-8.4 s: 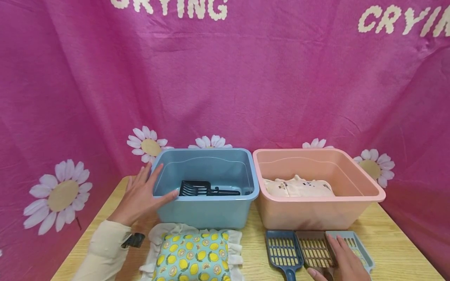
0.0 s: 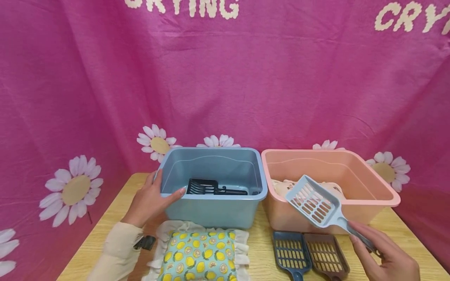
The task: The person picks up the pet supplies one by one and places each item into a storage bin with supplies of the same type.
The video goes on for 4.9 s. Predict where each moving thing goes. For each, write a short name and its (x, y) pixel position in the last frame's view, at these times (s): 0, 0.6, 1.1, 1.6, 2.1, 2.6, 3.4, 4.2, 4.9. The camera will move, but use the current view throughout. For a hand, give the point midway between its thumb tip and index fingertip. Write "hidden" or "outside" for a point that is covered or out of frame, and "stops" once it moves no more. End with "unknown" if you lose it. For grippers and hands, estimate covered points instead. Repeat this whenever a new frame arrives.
light blue litter scoop: (320, 206) (307, 198) (296, 184) (284, 174) (277, 170) (259, 162) (237, 157) (214, 168) (205, 174)
right hand: (349, 224) (334, 215) (321, 200) (308, 188) (302, 180) (284, 171) (260, 163) (236, 168) (225, 171)

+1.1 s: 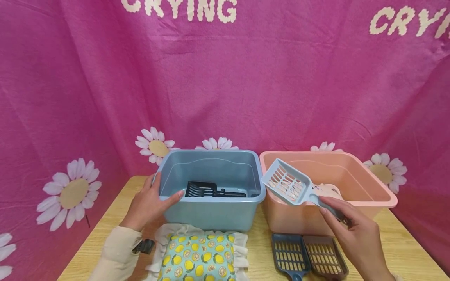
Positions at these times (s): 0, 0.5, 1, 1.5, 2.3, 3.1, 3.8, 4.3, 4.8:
light blue litter scoop: (294, 186) (282, 176) (275, 172) (257, 164) (235, 159) (213, 170) (203, 176) (204, 181) (203, 185)
right hand: (319, 201) (306, 190) (300, 182) (282, 172) (258, 165) (235, 170) (224, 173) (224, 174) (223, 176)

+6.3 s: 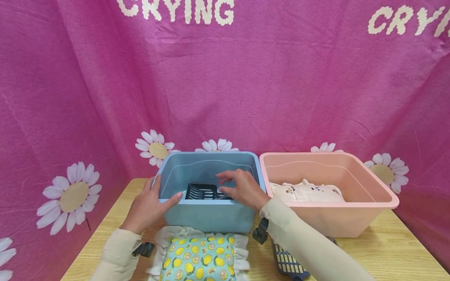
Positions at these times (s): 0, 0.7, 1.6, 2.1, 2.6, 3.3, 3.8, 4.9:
right hand: (221, 181) (221, 180) (227, 173) (236, 172) (248, 177) (266, 194) (282, 206) (317, 245)

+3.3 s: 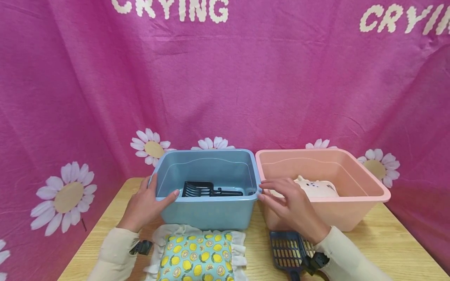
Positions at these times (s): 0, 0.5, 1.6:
right hand: (262, 190) (278, 202) (312, 239)

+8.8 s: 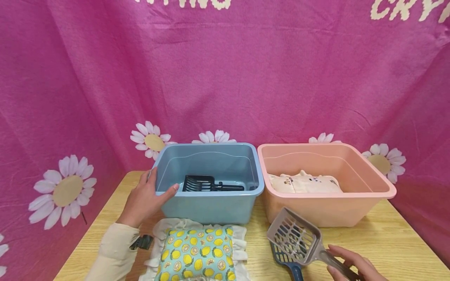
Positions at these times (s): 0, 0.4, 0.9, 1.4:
brown litter scoop: (301, 240) (291, 233) (282, 223) (274, 208)
right hand: (328, 246) (316, 240) (308, 231) (302, 217)

